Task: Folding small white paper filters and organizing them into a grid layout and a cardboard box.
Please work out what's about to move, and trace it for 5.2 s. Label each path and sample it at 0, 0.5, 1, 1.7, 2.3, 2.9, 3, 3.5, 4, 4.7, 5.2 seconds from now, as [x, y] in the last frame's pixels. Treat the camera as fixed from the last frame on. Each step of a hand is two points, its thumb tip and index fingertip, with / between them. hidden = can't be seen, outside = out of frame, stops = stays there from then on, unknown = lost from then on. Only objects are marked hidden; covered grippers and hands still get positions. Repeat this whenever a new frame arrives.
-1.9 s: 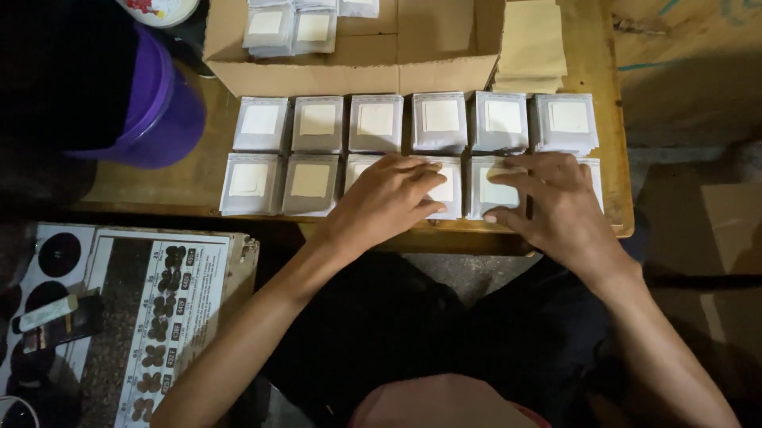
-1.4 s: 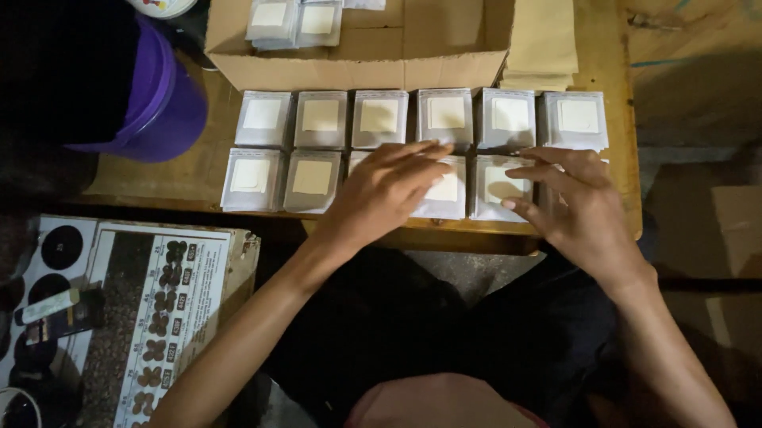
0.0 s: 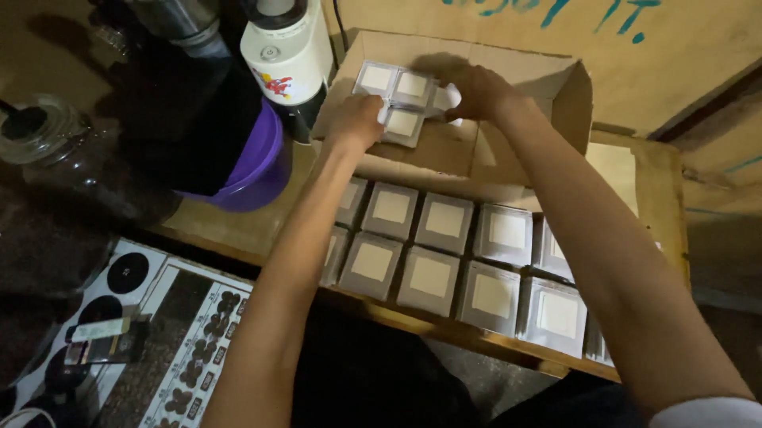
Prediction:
white paper filter: [445, 100] [444, 98] [456, 90] [443, 113] [448, 116] [468, 87] [462, 92] [451, 108] [437, 100] [439, 123] [432, 99]
left hand: [373, 122]/[373, 120] [374, 119]/[368, 117] [378, 105]/[379, 97] [427, 138]/[416, 124] [450, 119]/[426, 93] [428, 115]/[413, 98] [445, 133]/[419, 64] [435, 118]/[431, 106] [427, 99]/[423, 86] [432, 119]/[422, 120] [425, 98]/[411, 102]
right hand: [442, 123]/[415, 67] [442, 123]/[431, 71] [452, 94]/[454, 86] [446, 118]/[446, 102] [446, 119]/[447, 106] [468, 89]/[480, 74] [461, 93]/[471, 85] [436, 141]/[438, 121] [439, 134]/[436, 133] [448, 106]/[453, 129] [449, 136]/[446, 136]

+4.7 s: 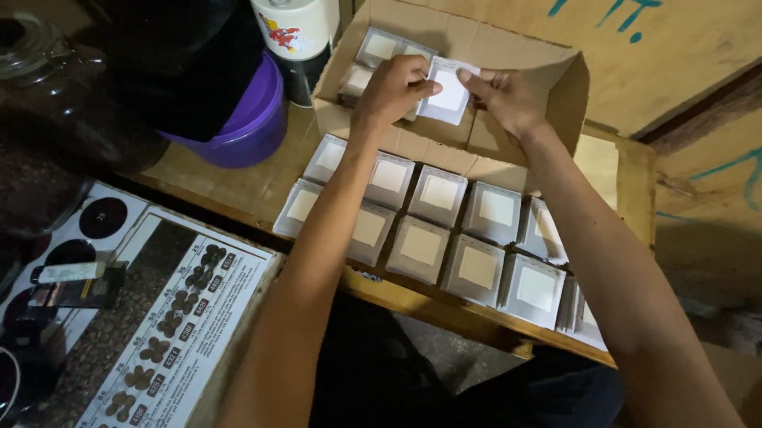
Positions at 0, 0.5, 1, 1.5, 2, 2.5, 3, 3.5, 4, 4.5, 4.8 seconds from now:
white paper filter: [448, 90] [443, 66] [462, 69] [447, 99] [445, 99] [442, 91] [446, 97] [444, 78] [444, 89] [435, 61] [443, 93]
left hand: [439, 87]/[430, 87] [435, 65]/[420, 68] [440, 124]/[435, 119] [450, 81]/[440, 84] [446, 75]/[439, 78] [437, 81]/[432, 60] [444, 100]/[441, 93] [437, 80]/[429, 82] [442, 103]/[435, 94] [434, 77]/[414, 84] [439, 106]/[433, 90]
right hand: [458, 74]/[460, 98] [454, 106]/[451, 107] [463, 71]/[469, 79] [452, 84]/[452, 84] [458, 86]/[457, 87] [465, 96]/[454, 80] [455, 83]/[458, 87] [481, 66]/[478, 71] [459, 81]/[464, 93] [463, 95]/[454, 94] [462, 77]/[451, 89]

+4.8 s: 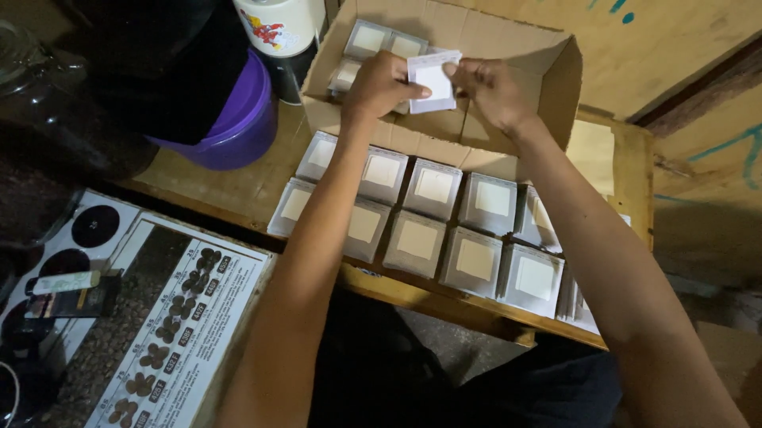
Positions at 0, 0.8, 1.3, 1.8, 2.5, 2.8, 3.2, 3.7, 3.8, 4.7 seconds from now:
white paper filter: [432, 82] [443, 70] hidden hidden [440, 213] [383, 226] [354, 220] [351, 221] [352, 223] [362, 226]
left hand: [429, 95]/[422, 79] [432, 97]/[426, 94] [420, 66]/[415, 62] [408, 80]/[400, 91] [358, 189]/[369, 183] [327, 198]/[333, 196] [330, 219]/[330, 218] [328, 216]/[322, 224] [332, 216]/[325, 224] [355, 200]/[358, 187]

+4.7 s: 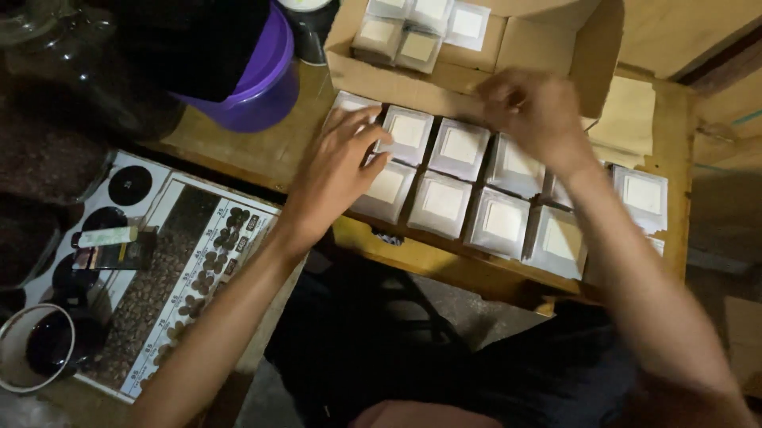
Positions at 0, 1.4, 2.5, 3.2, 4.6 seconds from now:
white paper filter: [468, 25] [468, 25] [468, 25] [483, 47] [482, 43]
left hand: [382, 155]/[386, 141] [417, 53]/[436, 32] [456, 13]/outside [492, 5]/[478, 19] [487, 13]/[482, 20]
right hand: [484, 115]/[476, 99] [482, 12]/[485, 3] [481, 12]/[487, 4] [501, 13]/[495, 21] [504, 15]/[506, 25]

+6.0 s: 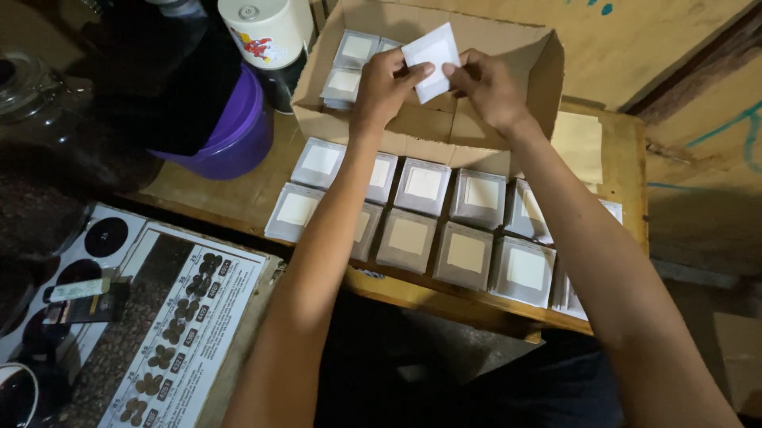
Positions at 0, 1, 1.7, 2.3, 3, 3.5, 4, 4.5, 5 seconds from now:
white paper filter: [432, 62] [435, 76] [438, 83] [426, 96] [434, 89] [434, 85] [432, 81] [435, 88] [434, 61]
left hand: [436, 69]/[431, 61] [431, 80]/[424, 88] [428, 66]/[418, 79] [421, 64]/[424, 69] [433, 79]/[430, 72] [435, 74]/[423, 82] [430, 63]/[423, 69] [435, 66]/[414, 84] [438, 88]/[435, 62]
right hand: [445, 68]/[448, 74] [436, 77]/[452, 89] [446, 64]/[456, 79] [448, 93]/[428, 77] [440, 74]/[445, 70] [442, 69]/[445, 77] [460, 54]/[461, 67] [452, 57]/[460, 83] [442, 69]/[439, 83]

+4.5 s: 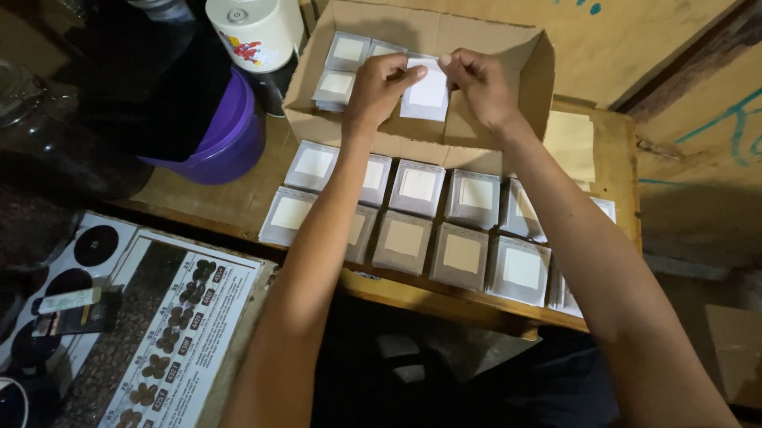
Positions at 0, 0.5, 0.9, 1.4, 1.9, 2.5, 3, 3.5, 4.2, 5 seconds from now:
white paper filter: [425, 88] [424, 61] [432, 54] [424, 56] [384, 59] [386, 115] [375, 162] [343, 218] stops
left hand: [425, 66]/[405, 84] [428, 88]/[425, 62] [432, 80]/[426, 71] [399, 53]/[393, 45] [348, 62]/[339, 55] [344, 133]/[348, 122] [343, 169]/[337, 148] [314, 217]/[312, 177] [310, 205]/[310, 192] [359, 67]/[358, 56]
right hand: [442, 57]/[450, 83] [432, 69]/[429, 83] [432, 85]/[434, 68] [439, 62]/[430, 67] [457, 40]/[459, 78] [399, 137]/[409, 100] [394, 178]/[402, 168] [362, 229]/[360, 216] [407, 194]/[402, 178] [436, 65]/[442, 64]

